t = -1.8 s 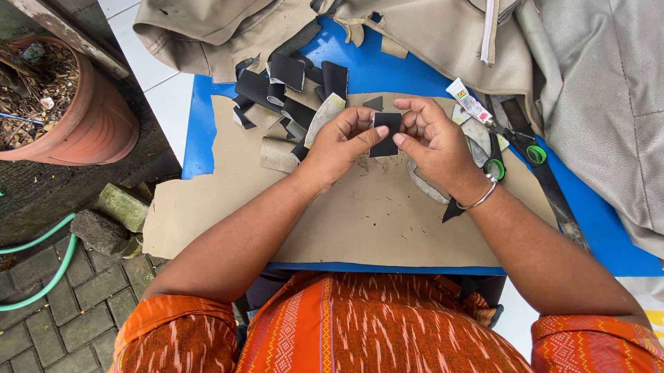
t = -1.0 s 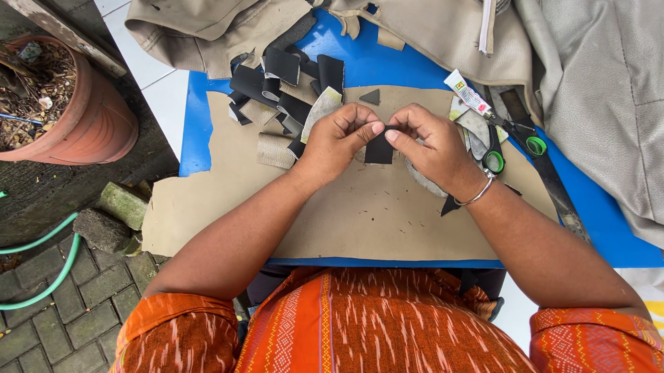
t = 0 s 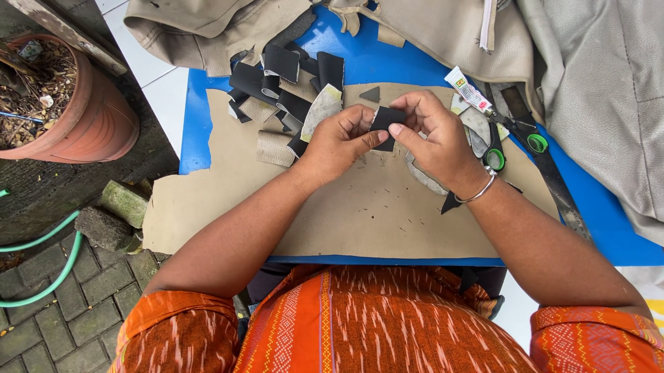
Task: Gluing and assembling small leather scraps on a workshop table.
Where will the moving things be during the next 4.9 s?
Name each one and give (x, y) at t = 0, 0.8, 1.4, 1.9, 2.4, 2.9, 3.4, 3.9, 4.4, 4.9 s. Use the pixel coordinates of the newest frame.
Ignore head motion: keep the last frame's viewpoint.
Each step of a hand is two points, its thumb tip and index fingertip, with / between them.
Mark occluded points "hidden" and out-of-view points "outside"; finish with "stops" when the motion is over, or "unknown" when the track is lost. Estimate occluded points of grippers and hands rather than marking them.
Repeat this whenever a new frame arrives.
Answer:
black rectangular leather piece: (386, 127) (393, 115) (395, 107) stops
white glue tube: (469, 90) (469, 90) (469, 90) (469, 90) (463, 86) (415, 107) (393, 124) (406, 116) (399, 123) (409, 114)
grey leather piece with whitish, yellow-edged backing: (321, 109) (333, 113) (343, 116) (372, 126) (372, 132) (383, 139) stops
left hand: (386, 136)/(384, 127) (370, 117)/(366, 84) (335, 102)/(341, 98) (356, 100)/(354, 91) (364, 114)/(368, 101) (376, 129)/(384, 117) (380, 133)/(391, 122) stops
right hand: (394, 123)/(395, 105) (407, 114)/(413, 92) (411, 98)/(416, 58) (403, 136)/(378, 113) (470, 106)/(475, 74) (403, 108)/(412, 99) (389, 116)/(391, 110) (401, 107)/(403, 105) (389, 114)/(392, 112) (401, 107)/(403, 100)

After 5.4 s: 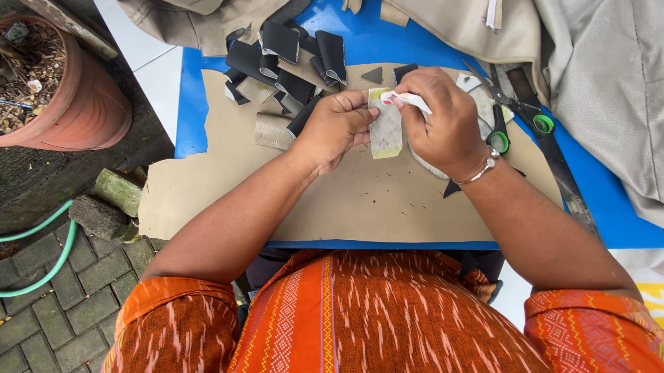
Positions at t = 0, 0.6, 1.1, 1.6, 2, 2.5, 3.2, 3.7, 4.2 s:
white glue tube: (408, 99) (454, 94) (483, 90) stops
grey leather piece with whitish, yellow-edged backing: (385, 124) (370, 105) (385, 103) (384, 106) (392, 107) (381, 100) (385, 109) (420, 69) (420, 82)
left hand: (379, 111)/(390, 97) (359, 94)/(367, 81) (369, 90)/(384, 88) (383, 115)/(389, 87) (370, 104)/(388, 82) (379, 106)/(373, 72) (382, 105)/(381, 100) (374, 113)/(377, 88) (338, 93)/(340, 75)
right hand: (397, 95)/(401, 87) (441, 96)/(421, 62) (399, 99)/(404, 97) (393, 108)/(397, 78) (400, 101)/(402, 98) (403, 102)/(405, 74) (392, 113)/(406, 77) (432, 68)/(433, 54) (426, 73)/(425, 54)

